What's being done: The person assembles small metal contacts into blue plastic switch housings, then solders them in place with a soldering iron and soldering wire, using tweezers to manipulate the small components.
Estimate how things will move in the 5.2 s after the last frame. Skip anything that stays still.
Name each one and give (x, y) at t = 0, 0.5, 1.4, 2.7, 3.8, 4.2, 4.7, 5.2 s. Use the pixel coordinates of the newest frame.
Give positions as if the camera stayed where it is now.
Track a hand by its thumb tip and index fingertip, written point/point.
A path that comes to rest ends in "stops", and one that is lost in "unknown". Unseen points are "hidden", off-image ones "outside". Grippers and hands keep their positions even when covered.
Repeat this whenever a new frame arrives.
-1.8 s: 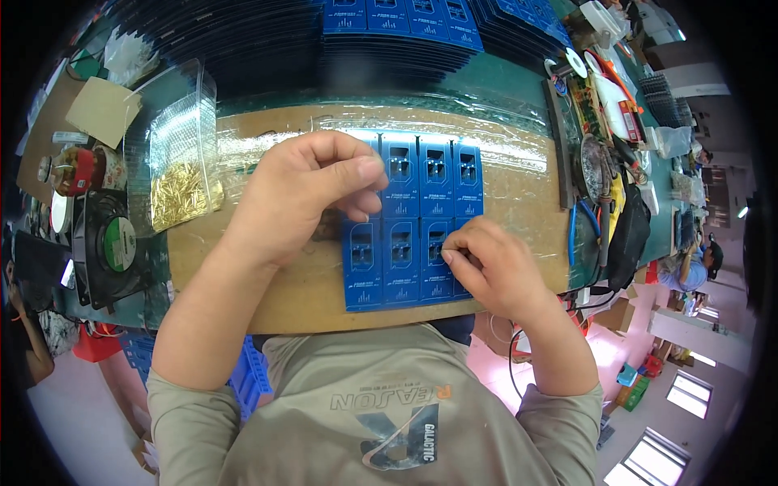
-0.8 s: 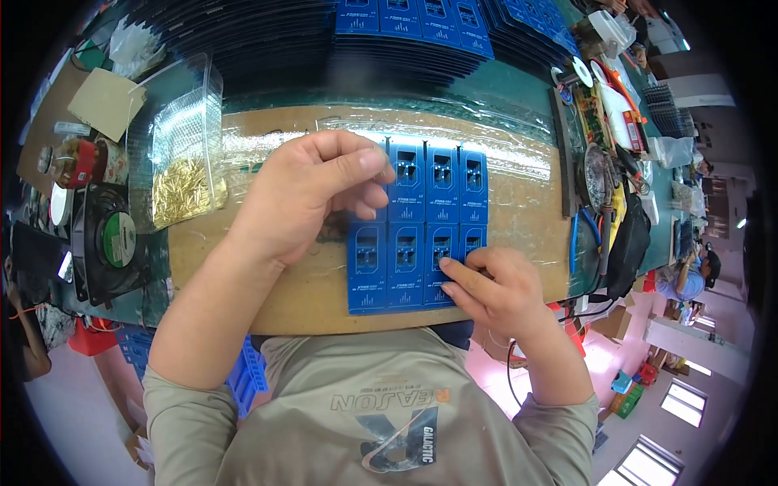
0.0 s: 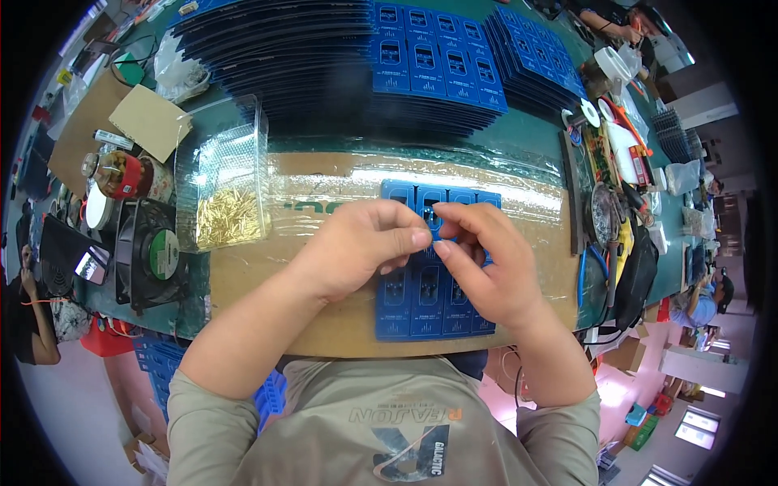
bunch of small gold contacts: (430, 238) (431, 254) (393, 207) (414, 224) (401, 212) (401, 212) (405, 211) hidden
left hand: (429, 235)/(424, 240) (432, 256)/(423, 263) (384, 187)/(392, 201) (409, 205)/(414, 220) (393, 189)/(403, 200) (392, 190)/(401, 202) (396, 192)/(404, 203) (411, 206)/(412, 219)
right hand: (444, 248)/(442, 223) (440, 255)/(441, 249) (495, 294)/(485, 282) (445, 264)/(451, 247) (493, 254)/(493, 248) (500, 291)/(489, 275) (499, 286)/(491, 271) (490, 290)/(486, 273)

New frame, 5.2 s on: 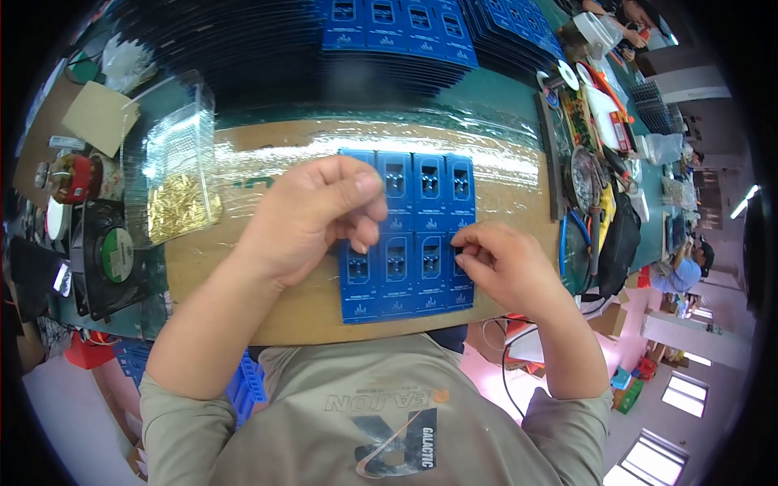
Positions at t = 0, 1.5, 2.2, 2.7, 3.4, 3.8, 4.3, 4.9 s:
bunch of small gold contacts: hidden (366, 193) hidden hidden hidden (387, 198) hidden hidden
left hand: (369, 172)/(371, 187) (355, 171)/(369, 186) (350, 171)/(364, 180) (365, 181)/(366, 180) (384, 203)/(390, 194) (387, 207)/(391, 191) (393, 231)/(397, 194) (376, 211)/(377, 178)
right hand: (465, 260)/(459, 243) (473, 260)/(476, 254) (470, 267)/(473, 260) (471, 267)/(474, 260) (470, 262)/(474, 255) (468, 262)/(475, 251) (401, 227)/(403, 212) (483, 258)/(473, 242)

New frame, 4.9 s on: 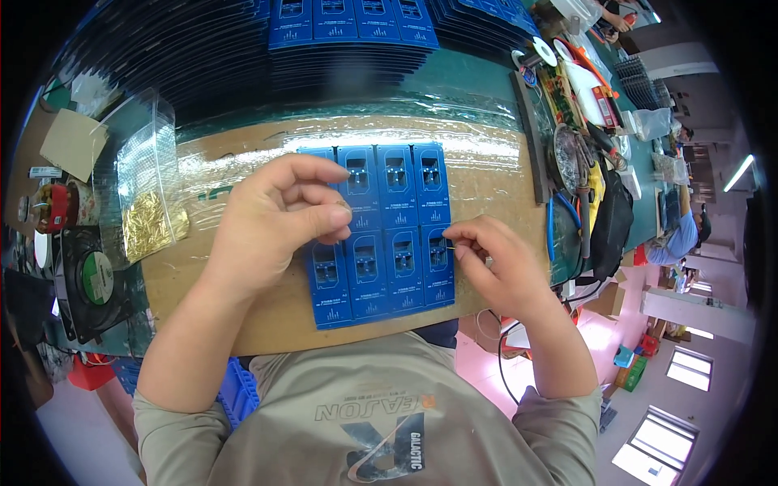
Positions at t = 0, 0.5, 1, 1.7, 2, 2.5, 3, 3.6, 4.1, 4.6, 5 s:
left hand: (340, 211)/(340, 176) (340, 210)/(339, 173) (354, 219)/(352, 176) (361, 240)/(361, 195) (364, 241)/(365, 196) (347, 217)/(348, 184) (346, 216)/(345, 193) (349, 215)/(347, 192) (347, 218)/(348, 198) (334, 210)/(334, 187) (334, 202)/(334, 182)
right hand: (464, 251)/(451, 234) (455, 252)/(444, 233) (448, 255)/(459, 244) (380, 232)/(382, 225) (383, 236)/(383, 225) (452, 260)/(453, 253) (453, 264)/(454, 258) (447, 263)/(454, 255) (467, 240)/(464, 218) (457, 238)/(430, 220) (480, 418)/(467, 419)

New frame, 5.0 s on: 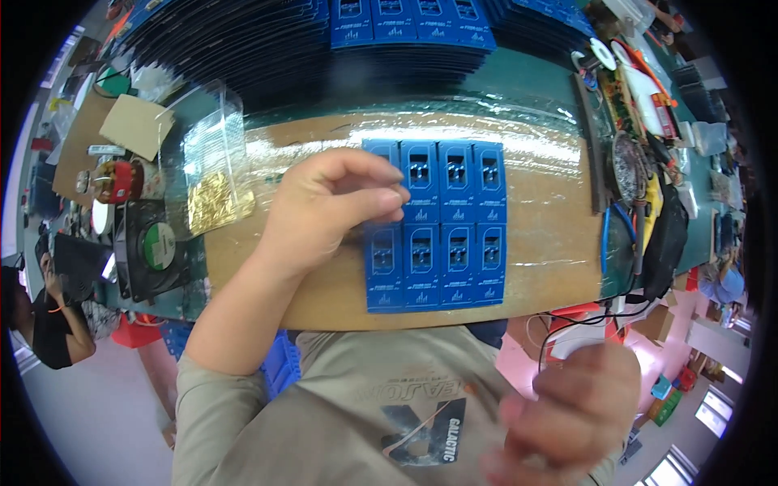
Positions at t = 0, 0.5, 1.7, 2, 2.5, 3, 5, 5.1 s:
grey-handled soldering iron: (639, 219) (639, 219) (651, 220) (637, 224) (636, 225) (549, 228) (586, 207) (589, 210)
left hand: (389, 193)/(391, 174) (337, 174)/(337, 149) (191, 162)/(188, 160) (235, 173)/(230, 168) (460, 289)/(459, 273) (492, 314)/(484, 309) unknown
right hand: (498, 415)/(482, 413) outside (653, 218)/(646, 214) (637, 219)/(618, 214) (646, 239)/(638, 228) (506, 283)/(541, 269) (580, 203)/(578, 192) (581, 204)/(579, 194)

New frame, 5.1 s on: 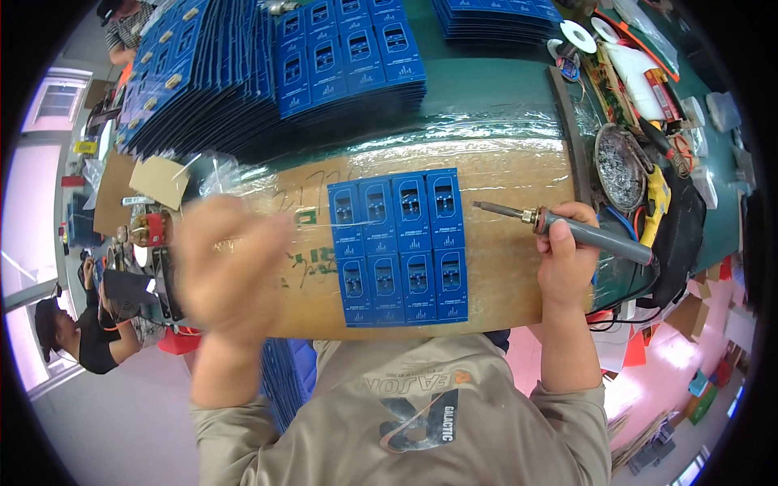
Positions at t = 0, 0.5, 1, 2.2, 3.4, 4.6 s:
grey-handled soldering iron: (562, 226) (542, 239) (535, 243) (530, 246) stops
thin solder wire: (304, 224) (404, 214) (420, 229) (420, 223) stops
left hand: (267, 249)/(259, 221) (397, 222)/(396, 214) (407, 240)/(412, 227) (407, 234)/(414, 222) (406, 230)/(408, 223) (406, 236)/(407, 227)
right hand: (552, 220)/(556, 206) (518, 238)/(539, 220) (509, 250)/(537, 227) (500, 247)/(526, 228) (496, 249)/(524, 230) (493, 253)/(519, 234)

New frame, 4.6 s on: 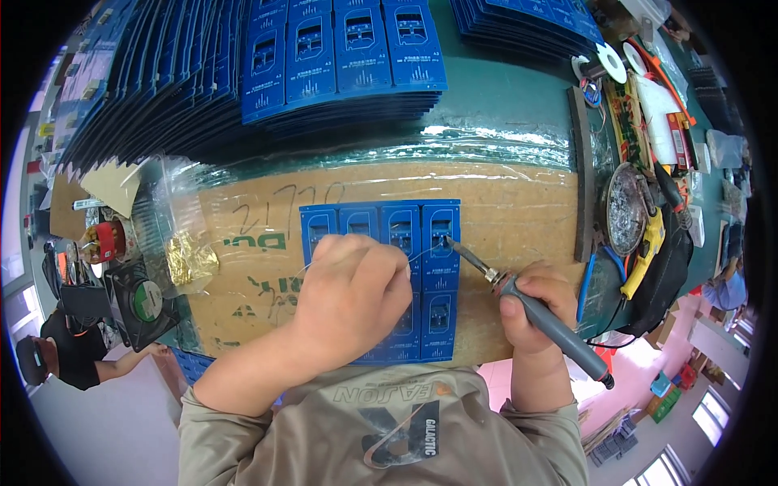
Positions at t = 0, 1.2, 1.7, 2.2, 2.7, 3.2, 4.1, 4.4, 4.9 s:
left hand: (395, 272)/(399, 266) (398, 268)/(401, 266) (396, 271)/(401, 266) (397, 271)/(405, 265) (401, 263)/(399, 261) (404, 259)/(397, 263) (404, 257)/(396, 263) (404, 258)/(396, 264) (401, 266)/(400, 265)

